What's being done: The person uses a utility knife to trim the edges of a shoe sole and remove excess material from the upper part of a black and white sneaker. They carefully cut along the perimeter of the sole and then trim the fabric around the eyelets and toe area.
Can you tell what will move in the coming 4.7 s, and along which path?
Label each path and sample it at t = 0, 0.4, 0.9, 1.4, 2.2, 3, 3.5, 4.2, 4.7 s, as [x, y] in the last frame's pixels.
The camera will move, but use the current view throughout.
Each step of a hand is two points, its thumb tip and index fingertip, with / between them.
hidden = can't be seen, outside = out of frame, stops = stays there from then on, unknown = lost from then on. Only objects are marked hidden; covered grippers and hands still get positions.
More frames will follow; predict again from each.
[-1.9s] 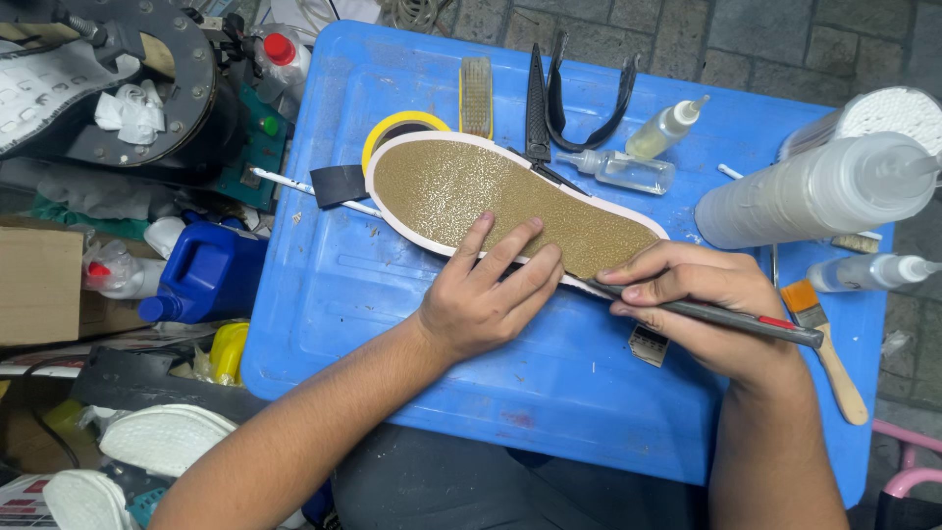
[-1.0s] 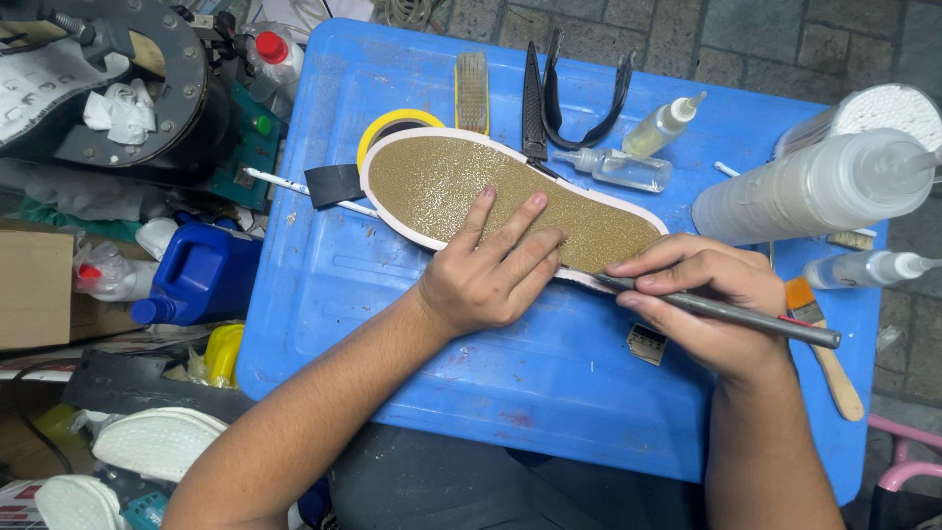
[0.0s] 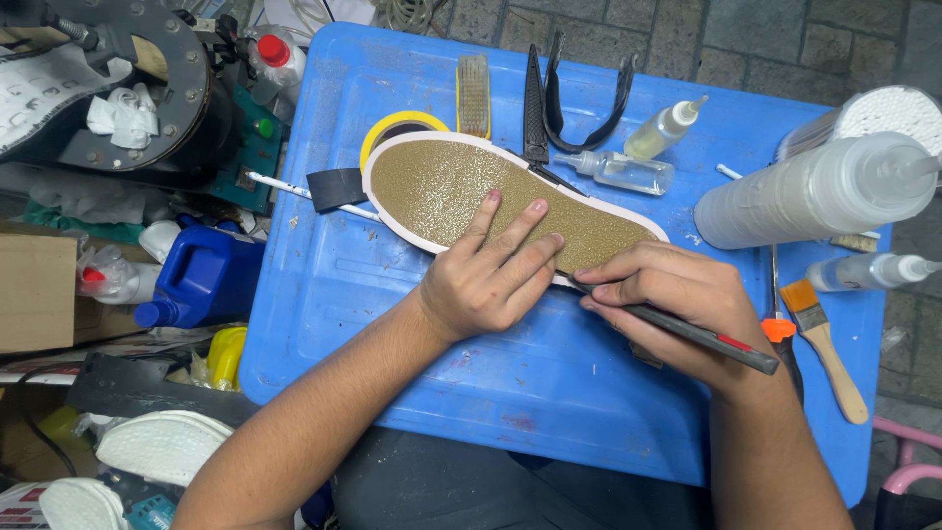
black and white sneaker: [515, 213] [515, 213] [516, 216] [515, 214] [512, 219] [523, 244] [517, 250] [529, 239] [546, 238]
grey and red utility knife: [670, 322] [684, 321] [664, 323] [682, 322] [669, 315] [698, 294] [677, 296] stops
left hand: [548, 259]/[543, 258] [548, 259]/[539, 262] [547, 263]/[538, 266] [539, 278]/[526, 279] [544, 287]/[545, 274] [525, 304]/[528, 284] [512, 344]/[513, 299] [556, 402]/[511, 296] [555, 406]/[535, 325]
right hand: [591, 312]/[606, 298] [596, 308]/[616, 298] [586, 310]/[600, 301] [595, 303]/[617, 298] [588, 302]/[603, 294] [686, 281]/[683, 262] [643, 289]/[641, 264] [552, 239]/[555, 193] [583, 227]/[562, 186]

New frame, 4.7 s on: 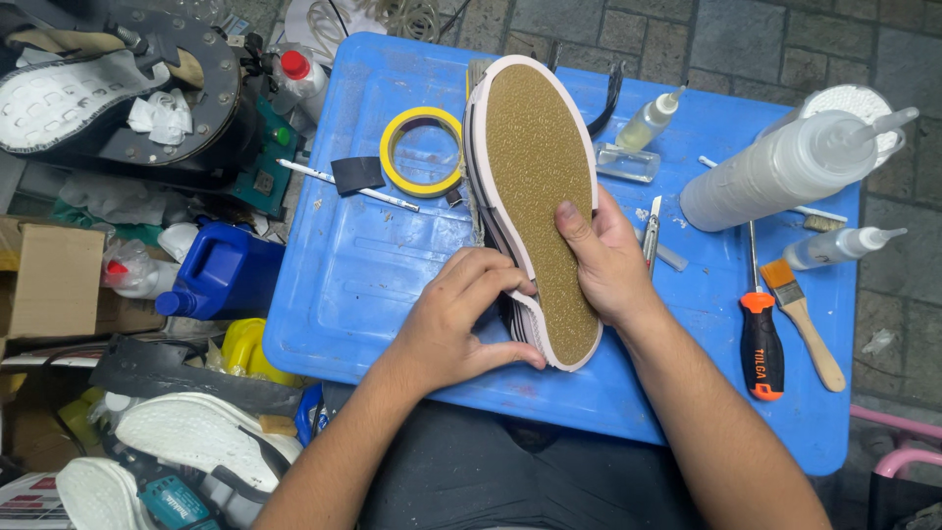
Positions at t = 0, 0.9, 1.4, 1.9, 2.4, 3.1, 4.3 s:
black and white sneaker: [533, 215] [531, 231] [521, 238] [521, 237] [526, 226] [504, 182] [483, 184]
left hand: [542, 364]/[523, 289] [538, 360]/[529, 305] [528, 356]/[503, 317] [525, 347]/[504, 309] [522, 306]/[490, 328] [477, 286]/[466, 306] [491, 295]/[479, 311]
right hand: [565, 206]/[548, 176] [554, 220]/[546, 197] [514, 247]/[540, 204] [515, 247]/[541, 205] [539, 239]/[547, 196] [463, 283]/[599, 144] [482, 200]/[537, 120]

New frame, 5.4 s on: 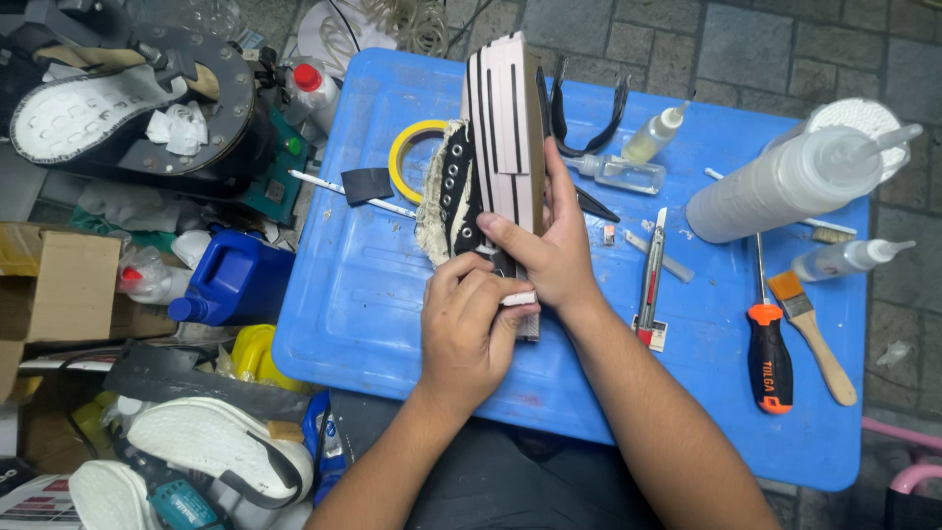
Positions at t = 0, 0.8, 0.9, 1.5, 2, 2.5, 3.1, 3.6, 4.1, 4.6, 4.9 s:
black and white sneaker: [490, 188] [480, 210] [481, 209] [533, 176] [390, 273] [399, 283] [460, 165] [445, 176] [456, 194] [459, 230] [453, 235]
left hand: [528, 304]/[522, 290] [535, 345]/[528, 332] [536, 351]/[529, 338] [486, 300]/[447, 277] [436, 294]/[431, 269] [440, 281]/[443, 264] [486, 291]/[471, 327] [484, 307]/[483, 310] [467, 326]/[456, 343] [458, 332]/[453, 363] [452, 318]/[461, 335]
right hand: [491, 222]/[546, 143] [486, 229]/[521, 155] [485, 230]/[521, 156] [481, 247]/[623, 153] [409, 316]/[494, 191] [410, 304]/[458, 196] [465, 214]/[476, 163] [471, 184]/[441, 179] [464, 233]/[520, 135] [464, 337]/[483, 322] [481, 297]/[493, 296]

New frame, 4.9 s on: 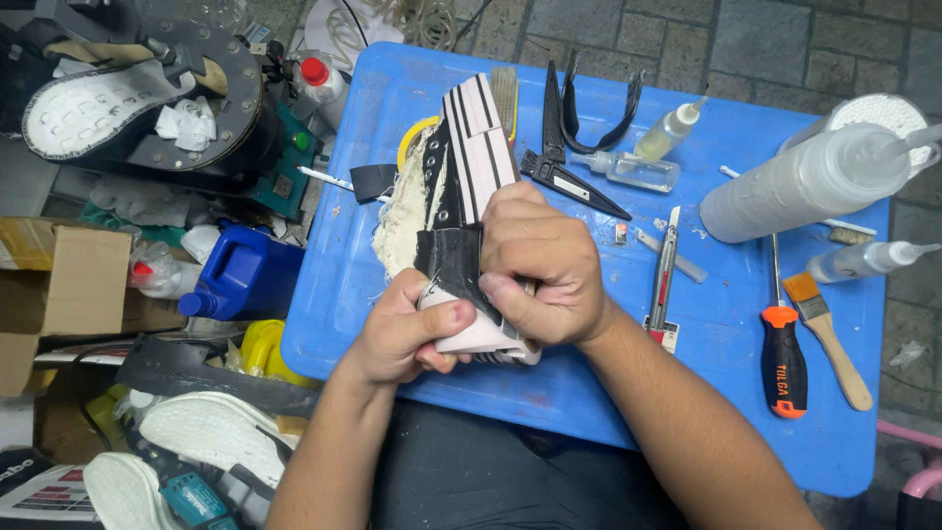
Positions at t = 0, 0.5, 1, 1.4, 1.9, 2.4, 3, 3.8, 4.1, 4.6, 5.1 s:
black and white sneaker: [461, 221] [457, 231] [451, 239] [452, 228] [451, 230] [437, 230] [444, 230] [456, 229] [455, 230] [457, 234] [468, 251]
left hand: [460, 307]/[468, 325] [453, 317]/[461, 341] [449, 372]/[451, 305] [495, 362]/[477, 317] [494, 367]/[467, 344] [427, 356]/[397, 313] [416, 358]/[401, 325] [419, 345]/[407, 332] [443, 356]/[422, 333] [395, 360]/[370, 320] outside/[527, 491]
right hand: [488, 288]/[502, 287] [475, 290]/[487, 295] [442, 309]/[448, 306] [433, 267]/[454, 287] [419, 284]/[451, 301] [409, 366]/[392, 291] [448, 395]/[403, 312] [438, 407]/[426, 331] [434, 380]/[424, 323] [451, 362]/[444, 336] [519, 359]/[516, 306]

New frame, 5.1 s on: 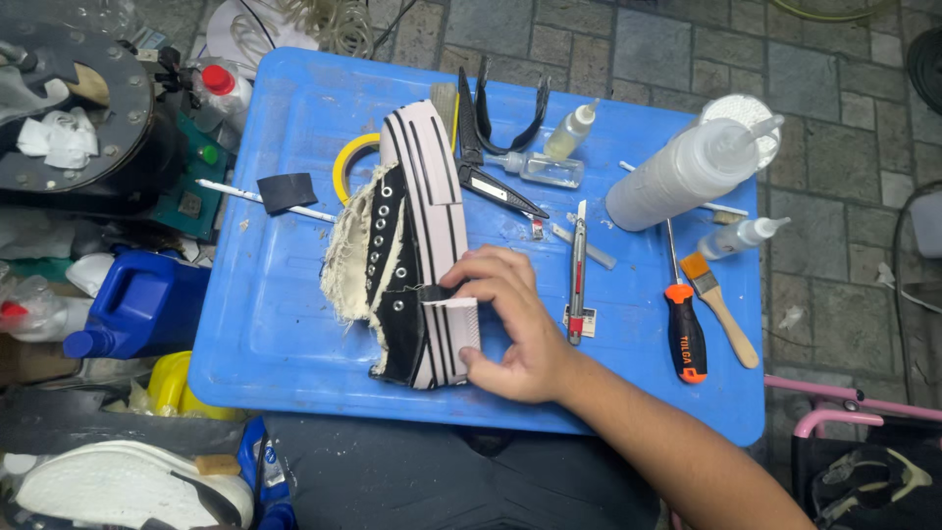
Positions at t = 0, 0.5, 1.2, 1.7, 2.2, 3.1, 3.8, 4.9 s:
black and white sneaker: [409, 250] [432, 244] [476, 232] [439, 257] [454, 279] [462, 311] [473, 312] [482, 324]
grey and red utility knife: [577, 272] [577, 272] [577, 272] [577, 272] [577, 272] [600, 257] [589, 246] [578, 278]
left hand: [454, 514]/[480, 467] [458, 485]/[475, 408] [459, 245]/[494, 195] [473, 230]/[461, 184] [452, 269]/[399, 236] [464, 215]/[459, 196] [502, 203]/[489, 215] [513, 202]/[497, 213]
right hand: [468, 352]/[460, 300] [499, 324]/[486, 300] [585, 262]/[587, 243] [565, 198]/[550, 185] [473, 200]/[452, 199] [588, 276]/[589, 252] [592, 257]/[582, 232] [531, 270]/[531, 254]

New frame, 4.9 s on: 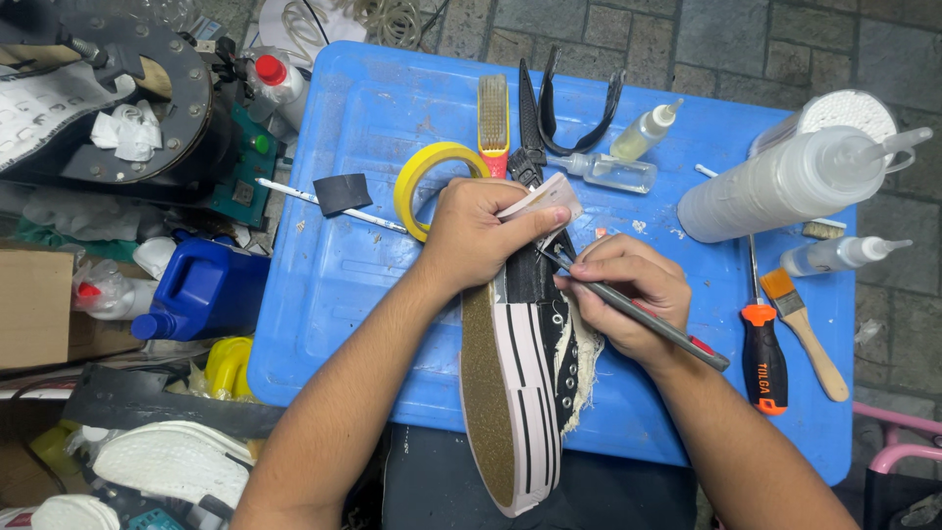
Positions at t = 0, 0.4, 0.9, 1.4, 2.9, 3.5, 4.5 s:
black and white sneaker: [523, 342] [539, 342] [537, 343] [538, 346] [548, 346] [548, 344] [545, 359]
grey and red utility knife: [636, 309] [642, 305] [638, 304] [638, 307] [632, 314] [637, 315] [614, 304]
left hand: [560, 214]/[540, 223] [555, 214]/[537, 219] [559, 215]/[520, 222] [557, 216]/[524, 228] [553, 210]/[521, 224] [553, 207]/[518, 225] [506, 264]/[526, 246]
right hand: [576, 287]/[578, 271] [580, 280]/[579, 270] [574, 284]/[573, 272] [576, 283]/[575, 273] [567, 292]/[571, 279] [570, 290]/[572, 279] [596, 295]/[592, 265]

